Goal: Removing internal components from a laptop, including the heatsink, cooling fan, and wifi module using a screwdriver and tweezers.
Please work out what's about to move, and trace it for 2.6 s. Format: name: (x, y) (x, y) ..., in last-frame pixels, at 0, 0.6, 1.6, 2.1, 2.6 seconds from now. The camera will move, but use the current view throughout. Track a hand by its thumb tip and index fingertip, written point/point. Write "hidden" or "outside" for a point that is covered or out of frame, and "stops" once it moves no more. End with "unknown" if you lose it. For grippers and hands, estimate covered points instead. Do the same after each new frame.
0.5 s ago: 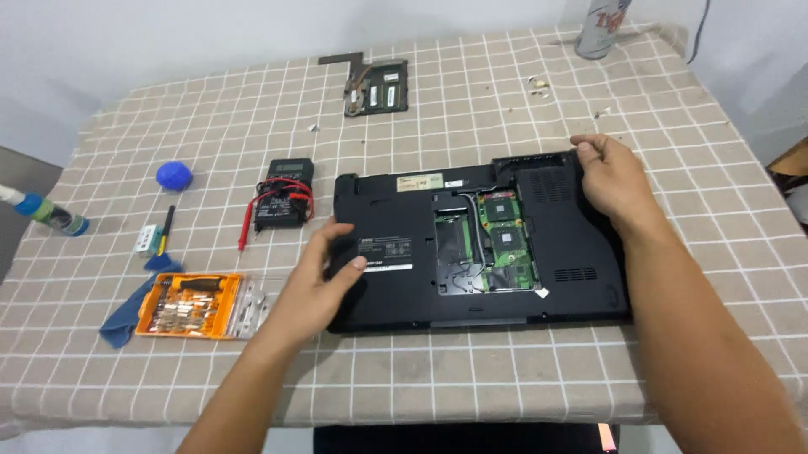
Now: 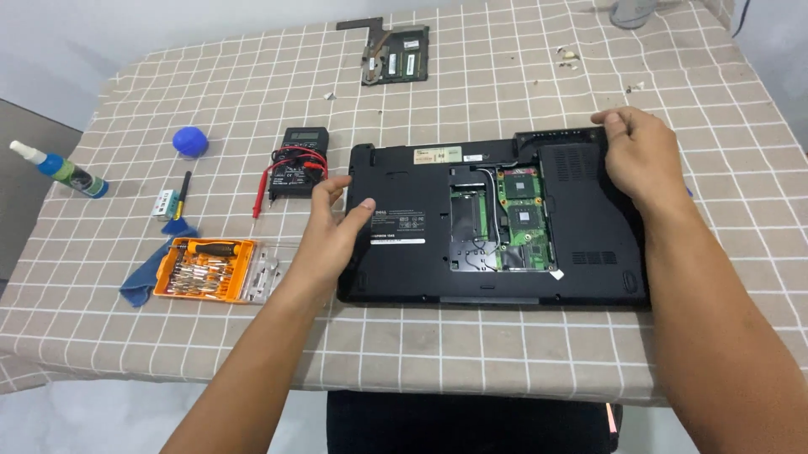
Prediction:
black laptop with open bottom panel: (490, 223) (491, 227) (491, 204) (549, 187) (481, 202)
left hand: (366, 200)/(350, 180) (378, 178)/(357, 155) (253, 69)/(294, 67) (328, 238)/(510, 138) unknown
right hand: (614, 116)/(594, 122) (595, 130)/(584, 131) (612, 111)/(602, 119) (617, 103)/(593, 135) (567, 122)/(538, 107)

